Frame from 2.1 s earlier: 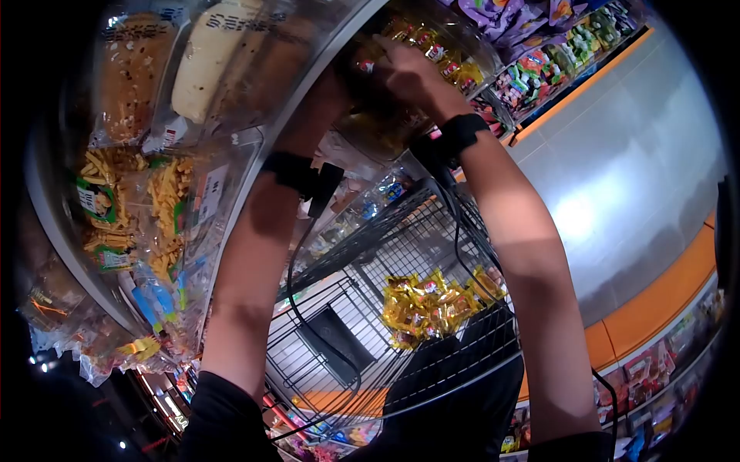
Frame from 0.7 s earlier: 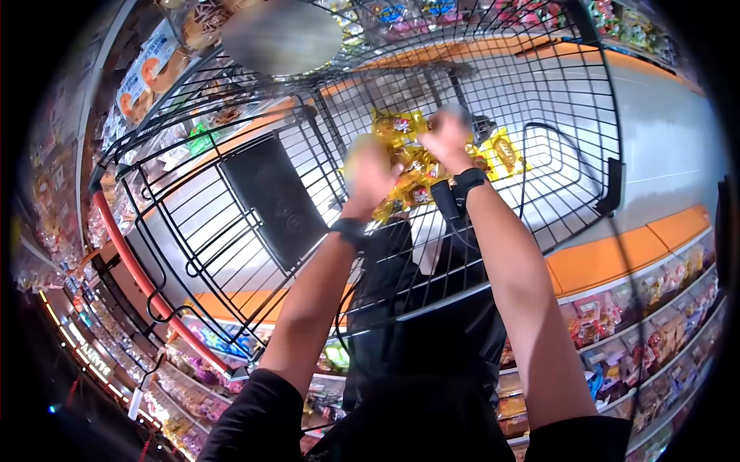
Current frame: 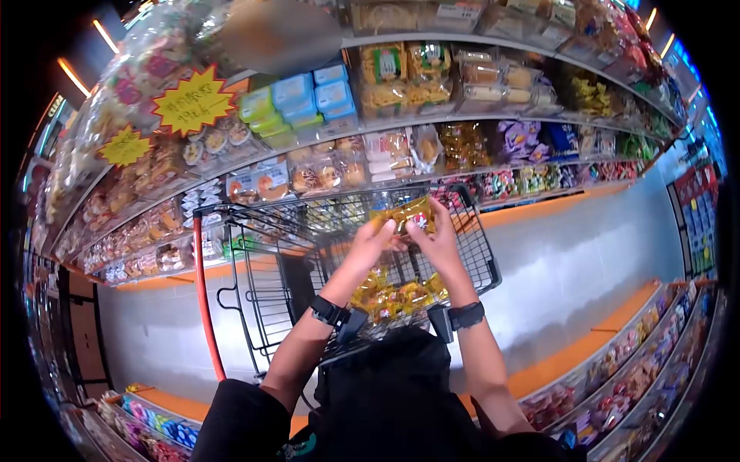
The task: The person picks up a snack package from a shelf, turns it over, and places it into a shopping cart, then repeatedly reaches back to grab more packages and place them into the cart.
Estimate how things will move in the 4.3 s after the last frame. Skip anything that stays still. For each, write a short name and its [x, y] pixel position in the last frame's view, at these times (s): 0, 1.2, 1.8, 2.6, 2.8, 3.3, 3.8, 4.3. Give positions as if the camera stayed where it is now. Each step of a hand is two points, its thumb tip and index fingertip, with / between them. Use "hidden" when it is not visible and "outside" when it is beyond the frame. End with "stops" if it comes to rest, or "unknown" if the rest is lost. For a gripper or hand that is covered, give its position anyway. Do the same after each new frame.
gold snack packet: [405, 218] [434, 252] [484, 221] [494, 195] [494, 172] [491, 132] [478, 132] [474, 134]
left hand: [393, 223]/[401, 223] [411, 235]/[417, 243] [468, 206]/[470, 212] [484, 190]/[482, 186] [485, 172]/[480, 168] [487, 129]/[484, 127] [476, 124]/[471, 123] [481, 124]/[475, 125]
right hand: [409, 224]/[428, 200] [458, 245]/[456, 242] [512, 221]/[511, 224] [502, 193]/[507, 187] [501, 176]/[509, 172] [484, 131]/[495, 134] [477, 129]/[484, 130] [484, 117]/[482, 118]

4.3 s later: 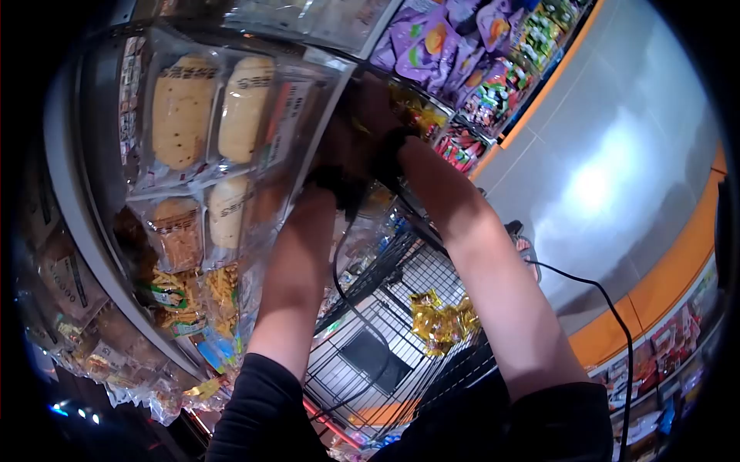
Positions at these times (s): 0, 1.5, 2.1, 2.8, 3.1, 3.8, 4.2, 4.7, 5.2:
gold snack packet: hidden [451, 335] [352, 440] outside outside [380, 184] [365, 108] [368, 103] hidden
left hand: [350, 100]/[351, 100] [426, 349]/[417, 340] [341, 436]/[366, 418] outside outside [372, 198]/[356, 187] [349, 123]/[345, 118] [348, 115]/[342, 107] [338, 160]/[332, 146]
right hand: [342, 83]/[347, 80] [461, 311]/[467, 300] outside/[317, 425] outside outside [392, 185]/[400, 173] [360, 101]/[370, 105] [364, 92]/[375, 100] [395, 124]/[402, 121]

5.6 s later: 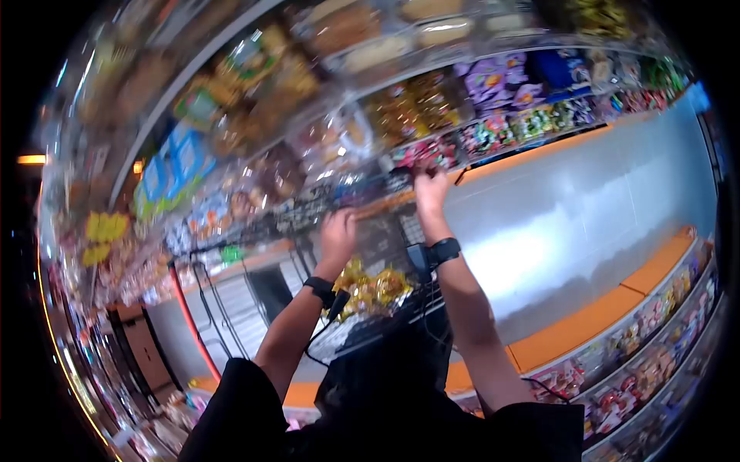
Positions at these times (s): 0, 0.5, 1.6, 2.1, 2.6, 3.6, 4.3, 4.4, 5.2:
gold snack packet: hidden [361, 288] [308, 278] [330, 284] [374, 235] [430, 88] [426, 84] [425, 87] hidden
left hand: [352, 213]/[351, 207] [343, 286]/[340, 278] [309, 302]/[288, 270] [294, 292]/[295, 274] [335, 236]/[336, 219] [424, 93]/[417, 89] [419, 78]/[413, 75] [421, 78]/[417, 77] [413, 85]/[408, 68]
right hand: [418, 163]/[417, 166] [367, 279]/[376, 270] [306, 282]/[318, 280] [348, 257]/[350, 263] [388, 245]/[389, 215] [435, 82]/[447, 91] [426, 74]/[429, 86] [428, 74]/[433, 89] [447, 87]/[445, 106]

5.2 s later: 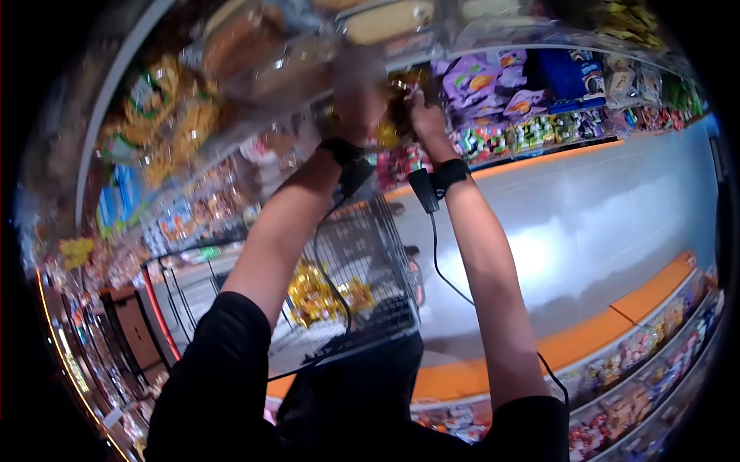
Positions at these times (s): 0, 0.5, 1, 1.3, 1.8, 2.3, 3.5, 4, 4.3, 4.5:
gold snack packet: [354, 296] [354, 296] [352, 297] [326, 308] [234, 357] [167, 416] [195, 413] [191, 380] [198, 382] [210, 397]
left hand: [372, 87]/[367, 67] [300, 275]/[296, 267] [346, 299]/[339, 299] [316, 298]/[326, 303] [245, 379]/[244, 354] [148, 412]/[145, 390] [149, 399]/[176, 410] [161, 402]/[184, 376] [159, 397]/[176, 371] [173, 409]/[200, 378]
right hand: [420, 89]/[419, 110] [337, 251]/[342, 256] [350, 297]/[357, 295] [320, 293]/[325, 288] [219, 377]/[207, 329] [174, 446]/[150, 420] [206, 444]/[237, 456] [198, 407]/[219, 409] [217, 433]/[224, 399] [214, 444]/[214, 413]

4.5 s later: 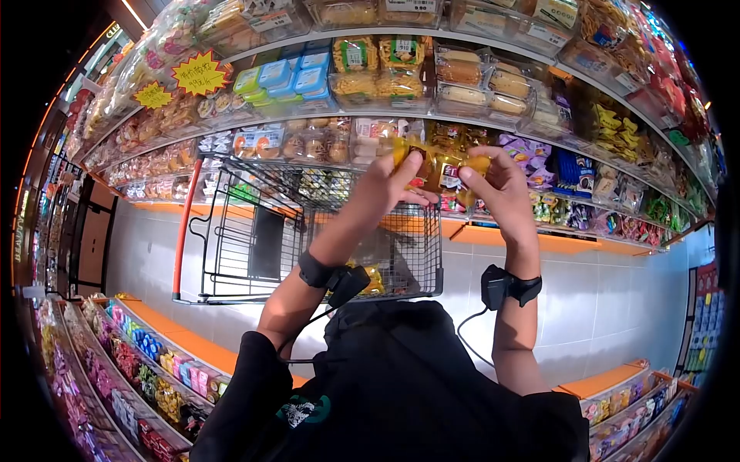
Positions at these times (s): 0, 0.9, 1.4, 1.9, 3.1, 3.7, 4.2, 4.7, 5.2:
gold snack packet: [437, 169] [471, 171] [480, 143] [478, 146] hidden hidden hidden hidden hidden
gold snack packet: hidden hidden hidden hidden hidden [325, 253] [304, 222] [286, 228] [283, 225]
left hand: [420, 155]/[429, 161] [460, 182]/[456, 169] [471, 148]/[470, 142] [466, 142]/[465, 142] [324, 229]/[324, 226] [317, 264]/[317, 251] [307, 220]/[309, 220] [276, 218]/[290, 229] [262, 208]/[285, 221]
right hand: [468, 167]/[471, 158] [485, 175]/[490, 166] [478, 152]/[492, 148] [483, 154]/[483, 149] [364, 210]/[366, 210] [328, 264]/[337, 250] [306, 229]/[312, 220] [293, 225]/[312, 209] [285, 229]/[297, 228]

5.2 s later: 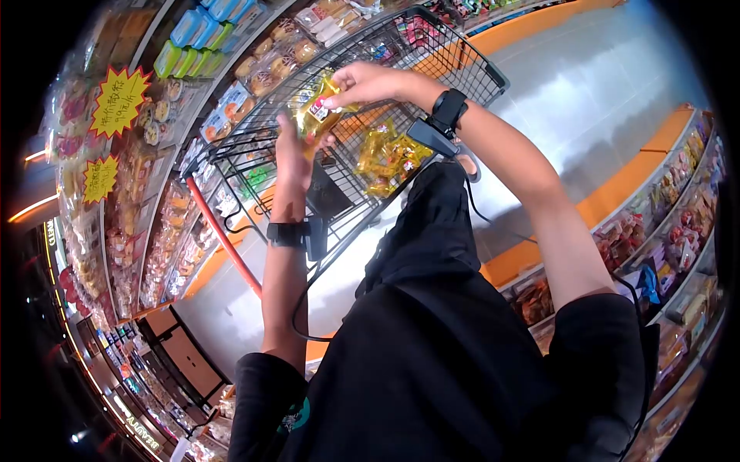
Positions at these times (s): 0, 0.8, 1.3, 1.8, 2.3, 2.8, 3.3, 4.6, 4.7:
gold snack packet: [317, 111] [294, 107] [306, 56] outside [269, 4] [273, 3] outside outside outside
left hand: [280, 115]/[315, 112] [248, 112]/[282, 100] [253, 68]/[283, 55] [268, 4]/outside [221, 14]/outside [251, 13]/[268, 3] outside outside outside
right hand: [324, 105]/[334, 103] [306, 94]/[321, 90] [316, 35]/[339, 32] [294, 10]/[293, 3] outside [289, 9]/outside outside outside outside

